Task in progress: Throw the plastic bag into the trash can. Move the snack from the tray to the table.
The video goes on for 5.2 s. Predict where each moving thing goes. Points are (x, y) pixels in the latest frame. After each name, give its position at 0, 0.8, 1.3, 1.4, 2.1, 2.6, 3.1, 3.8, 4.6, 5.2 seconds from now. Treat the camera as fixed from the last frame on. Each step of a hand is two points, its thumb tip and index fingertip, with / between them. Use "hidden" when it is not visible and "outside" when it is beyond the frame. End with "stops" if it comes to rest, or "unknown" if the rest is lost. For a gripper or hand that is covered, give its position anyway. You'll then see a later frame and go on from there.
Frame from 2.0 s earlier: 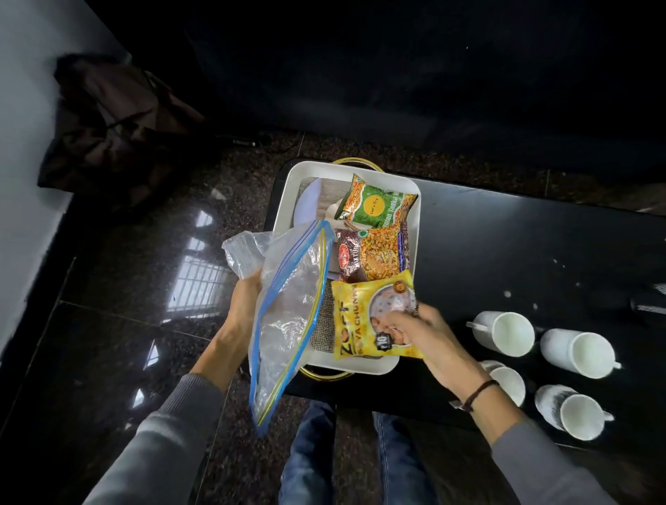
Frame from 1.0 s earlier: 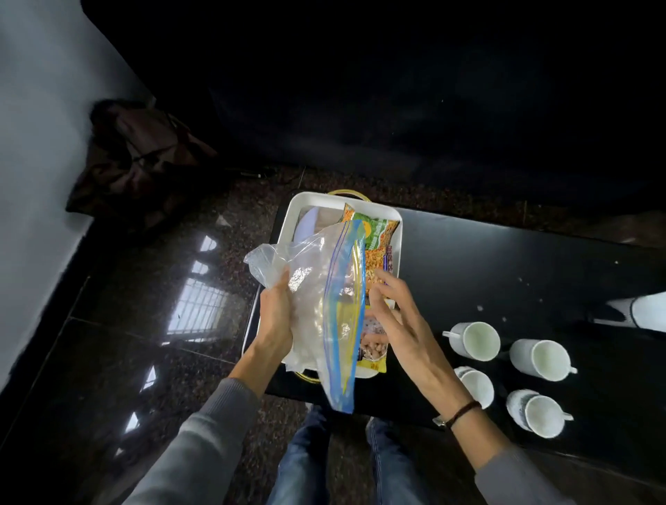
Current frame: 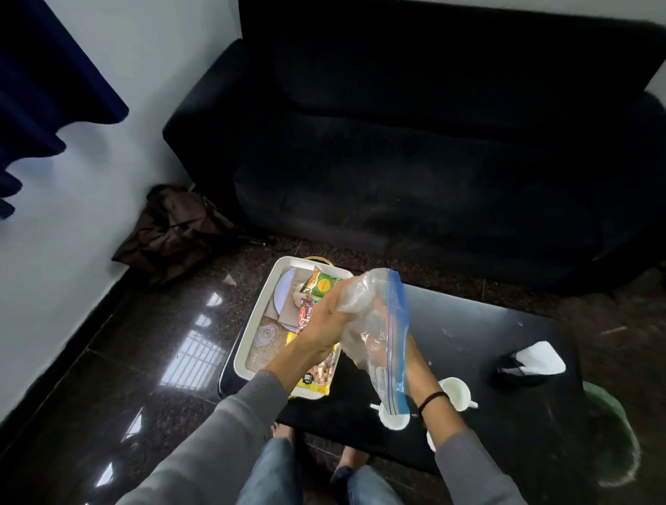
clear zip bag with blue seal: (375, 328) (372, 333) (410, 342) (429, 350) outside outside (628, 434) (644, 424) hidden hidden
left hand: (368, 312)/(371, 286) (377, 336)/(369, 300) (403, 334)/(406, 317) (428, 340)/(427, 322) outside/(664, 398) outside (631, 438)/(606, 416) (626, 422)/(631, 419) (411, 325)/(413, 315) (299, 324)/(295, 311)
right hand: (378, 332)/(381, 337) (384, 321)/(370, 323) (379, 366)/(433, 304) (395, 374)/(456, 305) (658, 416)/(661, 399) outside (639, 443)/(647, 456) (633, 432)/(629, 432) (421, 327)/(417, 323) (318, 313)/(323, 316)

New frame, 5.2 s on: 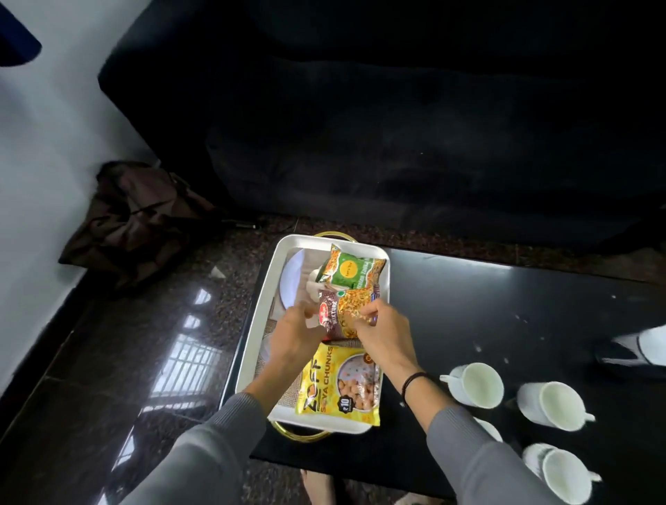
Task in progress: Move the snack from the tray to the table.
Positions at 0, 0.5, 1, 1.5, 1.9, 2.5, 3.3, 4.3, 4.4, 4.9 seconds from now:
yellow soya chunks packet: (341, 383) (336, 389) (334, 363) (384, 306) (420, 306) (444, 289) stops
maroon mixture snack packet: (349, 312) (349, 312) (349, 312) (349, 312) (349, 312) (349, 312) (349, 312) (359, 291) (368, 287) (452, 294)
left hand: (325, 329)/(315, 311) (326, 358)/(308, 368) (331, 327)/(324, 331) (370, 300)/(368, 294) (409, 294)/(402, 288) (423, 287)/(419, 259) (348, 306)/(347, 292) (366, 298)/(342, 261) (375, 295)/(351, 255) (451, 287)/(439, 286)
right hand: (352, 311)/(359, 313) (345, 368)/(343, 344) (325, 357)/(341, 343) (384, 301)/(388, 291) (417, 295)/(418, 297) (458, 292)/(461, 275) (388, 302)/(387, 297) (374, 304)/(382, 293) (382, 302)/(390, 289) (461, 293)/(453, 299)

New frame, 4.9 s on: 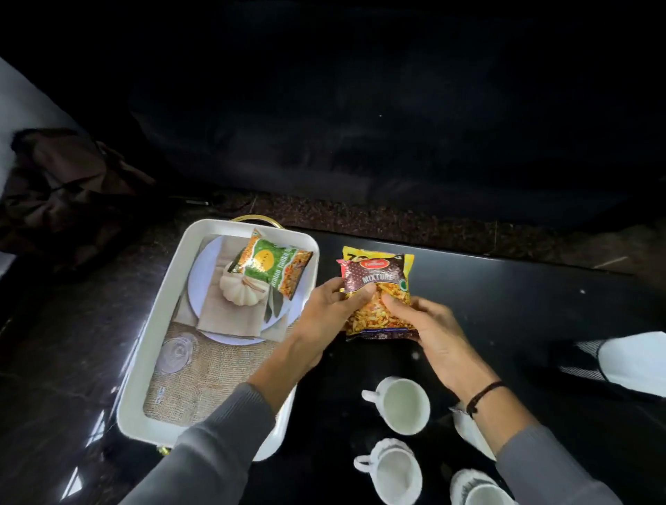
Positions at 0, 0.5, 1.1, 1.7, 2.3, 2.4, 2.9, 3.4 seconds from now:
maroon mixture snack packet: (377, 297) (447, 297) stops
green snack packet: (270, 262) (270, 262) (270, 262) (266, 262) (275, 268) (290, 267) (461, 283) (508, 305)
left hand: (374, 289)/(367, 285) (426, 296)/(414, 280) (368, 291)/(369, 278) (260, 270)/(245, 274) (270, 276)/(262, 264) (285, 276)/(285, 265) (460, 294)/(455, 280) (495, 315)/(485, 292)
right hand: (382, 298)/(380, 302) (444, 305)/(459, 302) (407, 292)/(426, 274) (280, 259)/(294, 249) (270, 264)/(297, 255) (287, 265)/(309, 255) (466, 283)/(471, 274) (525, 305)/(533, 295)

